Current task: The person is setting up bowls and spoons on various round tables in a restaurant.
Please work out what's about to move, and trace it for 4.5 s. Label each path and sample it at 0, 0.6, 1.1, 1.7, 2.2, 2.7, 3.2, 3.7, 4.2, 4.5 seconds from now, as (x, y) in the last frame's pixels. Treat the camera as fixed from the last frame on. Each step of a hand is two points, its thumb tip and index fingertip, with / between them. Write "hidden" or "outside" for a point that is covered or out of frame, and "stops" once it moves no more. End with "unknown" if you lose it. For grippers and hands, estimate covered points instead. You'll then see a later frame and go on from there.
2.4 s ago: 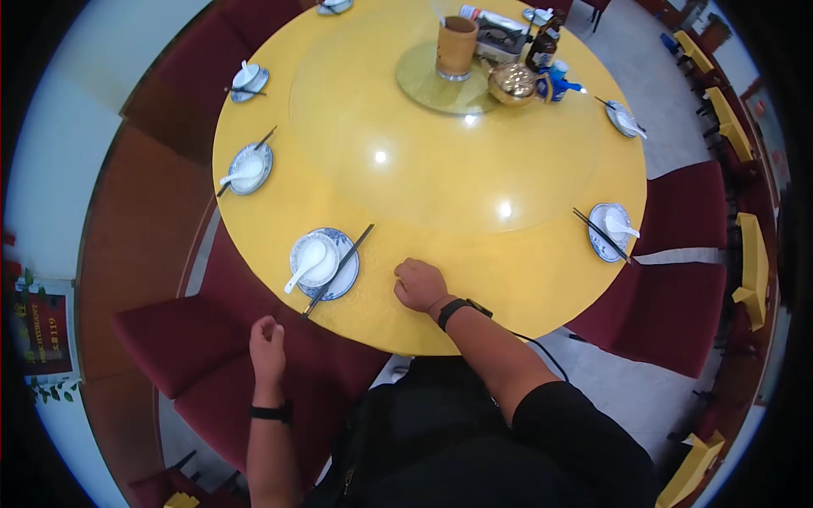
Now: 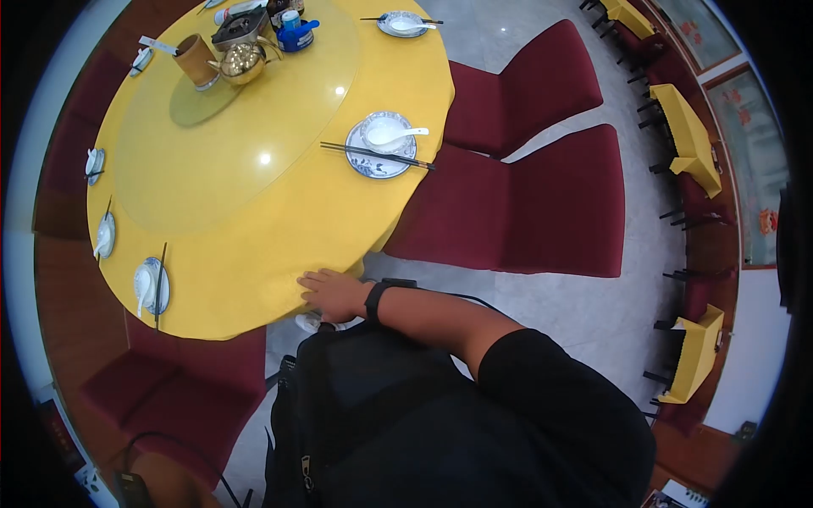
small white patterned bowl: (104, 234) (104, 234) (104, 234) (104, 234) (104, 234) (104, 234) (104, 234) (104, 234) (97, 234) (97, 283)
white ceramic soup spoon: (102, 240) (102, 240) (102, 240) (102, 240) (102, 240) (102, 240) (105, 233) (91, 247) (88, 249) (90, 301)

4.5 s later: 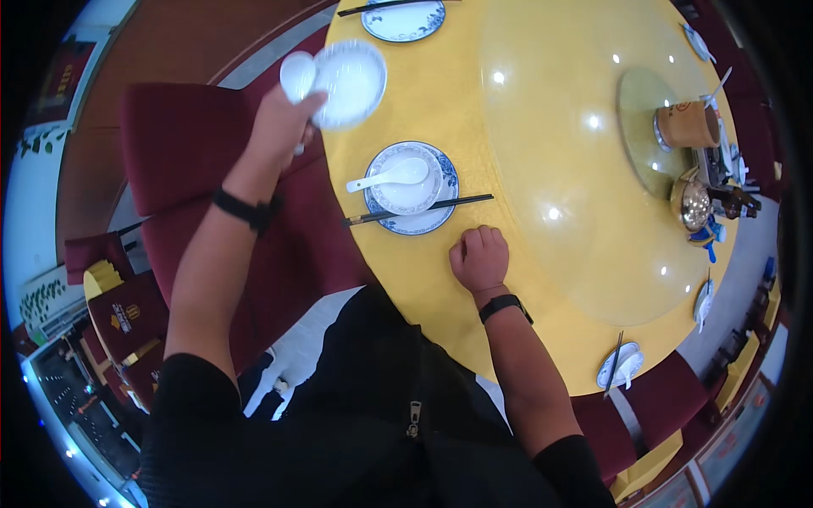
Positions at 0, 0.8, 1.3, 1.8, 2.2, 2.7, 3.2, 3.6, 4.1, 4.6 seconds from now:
small white patterned bowl: (347, 84) (316, 214) (399, 172) (404, 163) (450, 229) (552, 355) (576, 356) (561, 348) (554, 347) (561, 350)
small white patterned bowl: (405, 179) (405, 179) (405, 179) (398, 188) (445, 256) (542, 370) hidden hidden hidden hidden
white ceramic soup spoon: (297, 81) (271, 220) (367, 163) (368, 147) (406, 210) (538, 342) (560, 351) (545, 340) (536, 341) (544, 342)
white ceramic soup spoon: (393, 175) (399, 186) (505, 363) (513, 374) (546, 386) (585, 407) (648, 386) (705, 318) (709, 322) (713, 326)
left hand: (319, 107)/(315, 108) (299, 230)/(296, 219) (380, 177)/(364, 168) (381, 163)/(373, 160) (431, 233)/(427, 222) (541, 353)/(540, 346) (566, 357)/(563, 353) (551, 331)/(548, 344) (542, 327)/(542, 341) (550, 330)/(548, 346)
right hand: (462, 242)/(467, 242) (417, 199)/(414, 191) (501, 361)/(499, 353) (506, 378)/(507, 370) (542, 396)/(548, 385) (573, 426)/(579, 409) (644, 394)/(651, 387) (701, 331)/(700, 330) (705, 317)/(706, 314) (710, 328)/(706, 325)

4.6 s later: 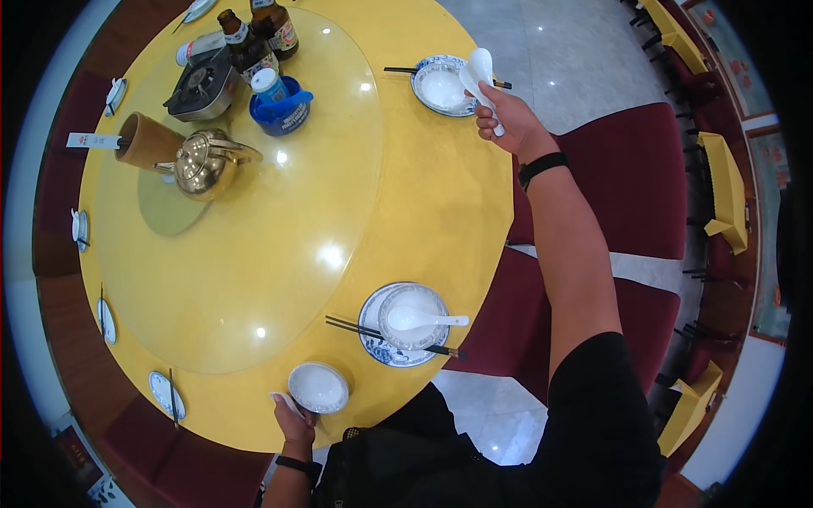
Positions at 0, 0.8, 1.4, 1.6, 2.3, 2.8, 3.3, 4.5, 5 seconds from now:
small white patterned bowl: (442, 86) (443, 88) (429, 102) (346, 284) (317, 384) (311, 403) stops
white ceramic soup spoon: (286, 401) (287, 400) (287, 399) (285, 398) (279, 410) (263, 430) (275, 430) (289, 428) (279, 422)
white ceramic soup spoon: (483, 77) (490, 68) (491, 79) (401, 231) (329, 368) (274, 421) hidden hidden hidden
white ceramic soup spoon: (471, 84) (482, 77) (474, 99) (384, 255) (333, 371) (297, 423) (312, 420) hidden hidden
white ceramic soup spoon: (423, 319) (423, 319) (423, 319) (423, 319) (423, 319) (423, 319) (423, 319) (407, 319) (447, 288)
left hand: (272, 392)/(301, 397) (277, 392)/(301, 398) (279, 392)/(296, 397) (286, 394)/(298, 398) (291, 411)/(291, 411) (274, 430)/(282, 419) (277, 426)/(290, 426) (296, 427)/(299, 418) (291, 420)/(289, 421)
right hand: (479, 87)/(470, 96) (466, 90)/(476, 98) (447, 119)/(452, 124) (375, 282)/(383, 283) (337, 386)/(348, 373) (295, 439)/(298, 414) (314, 441)/(311, 421) (424, 324)/(425, 317) (432, 309)/(451, 302)

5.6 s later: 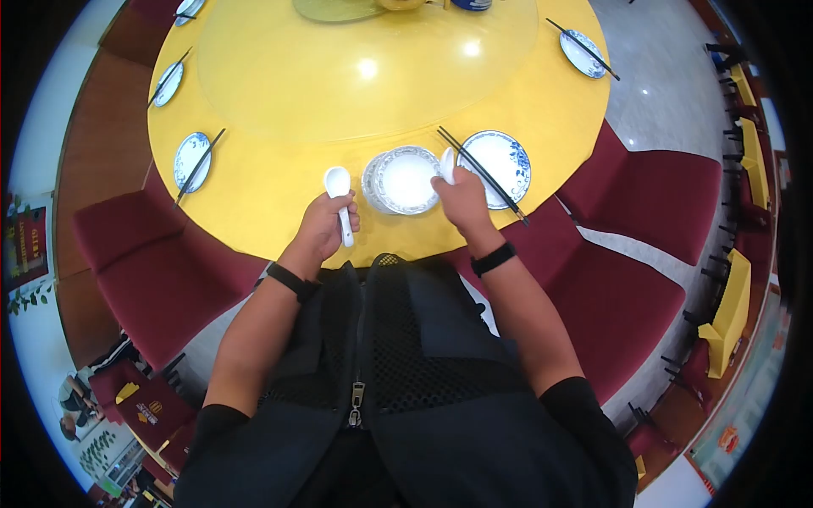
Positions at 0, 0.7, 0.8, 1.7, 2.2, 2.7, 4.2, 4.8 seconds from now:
small white patterned bowl: (410, 179) (384, 182) (384, 182) (384, 182) (384, 182) (377, 185) (421, 177) (383, 236)
white ceramic soup spoon: (339, 190) (358, 173) (358, 171) (370, 182) hidden hidden hidden hidden
white ceramic soup spoon: (448, 165) (386, 178) (383, 173) (385, 180) (396, 180) (390, 179) (395, 190) (381, 223)
left hand: (351, 194)/(352, 195) (365, 175)/(381, 170) (367, 172)/(388, 167) (371, 184)/(386, 181) (367, 185)/(356, 184) (378, 192)/(371, 191) (381, 198)/(385, 187) (362, 229)/(368, 219)
right hand: (435, 178)/(445, 184) (385, 199)/(389, 177) (379, 195)/(382, 173) (371, 203)/(384, 173) (407, 204)/(412, 177) (408, 200)/(412, 186) (446, 221)/(459, 194) (467, 268)/(483, 247)

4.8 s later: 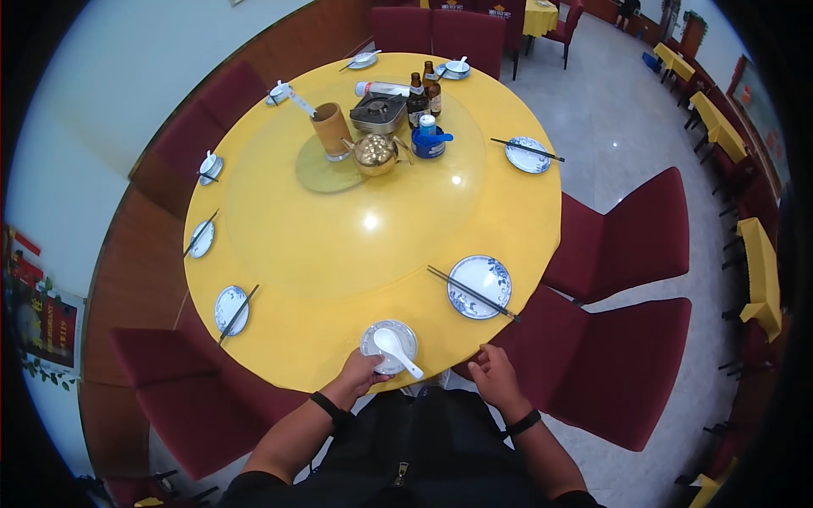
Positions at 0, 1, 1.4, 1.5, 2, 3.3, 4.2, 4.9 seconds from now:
small white patterned bowl: (389, 347) (527, 481) (629, 503) (636, 503) (678, 473) (732, 299) (701, 162) (650, 109)
white ceramic soup spoon: (396, 351) (483, 449) (581, 486) (594, 487) (646, 474) (715, 313) (685, 180) (640, 129)
left hand: (382, 356)/(385, 349) (475, 453)/(477, 442) (579, 484)/(578, 478) (591, 485)/(592, 479) (643, 466)/(639, 466) (711, 313)/(705, 316) (680, 181)/(680, 190) (639, 132)/(638, 137)
right hand: (471, 367)/(481, 348) (525, 492)/(535, 481) outside outside/(600, 500) (655, 479)/(655, 469) (720, 311)/(714, 303) (689, 177)/(680, 172) (640, 122)/(630, 119)

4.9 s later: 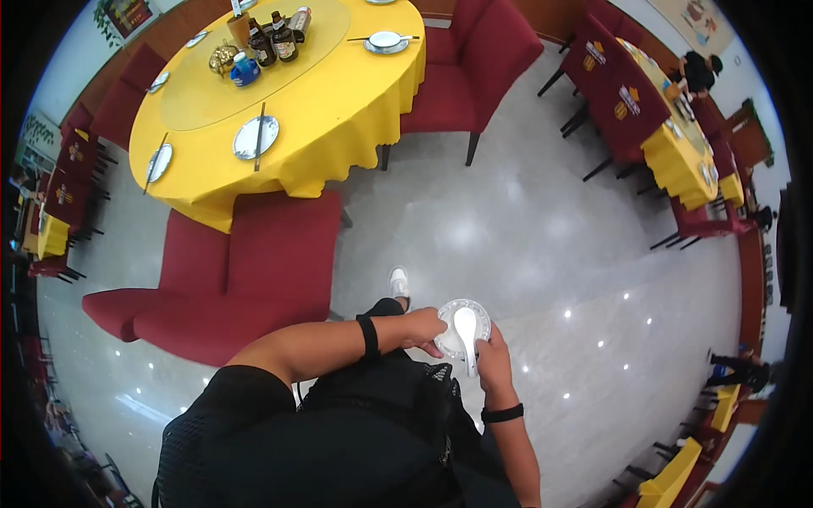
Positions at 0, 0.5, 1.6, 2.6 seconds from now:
small white patterned bowl: (462, 328) (454, 189) (338, 92) (330, 92)
white ceramic soup spoon: (466, 334) (460, 193) (346, 90) (335, 89)
left hand: (445, 327)/(446, 332) (437, 192)/(443, 195) (340, 97)/(337, 102) (331, 91)/(331, 98)
right hand: (483, 331)/(483, 306) (482, 188)/(482, 186) (535, 192)/(535, 198) (520, 125)/(521, 131)

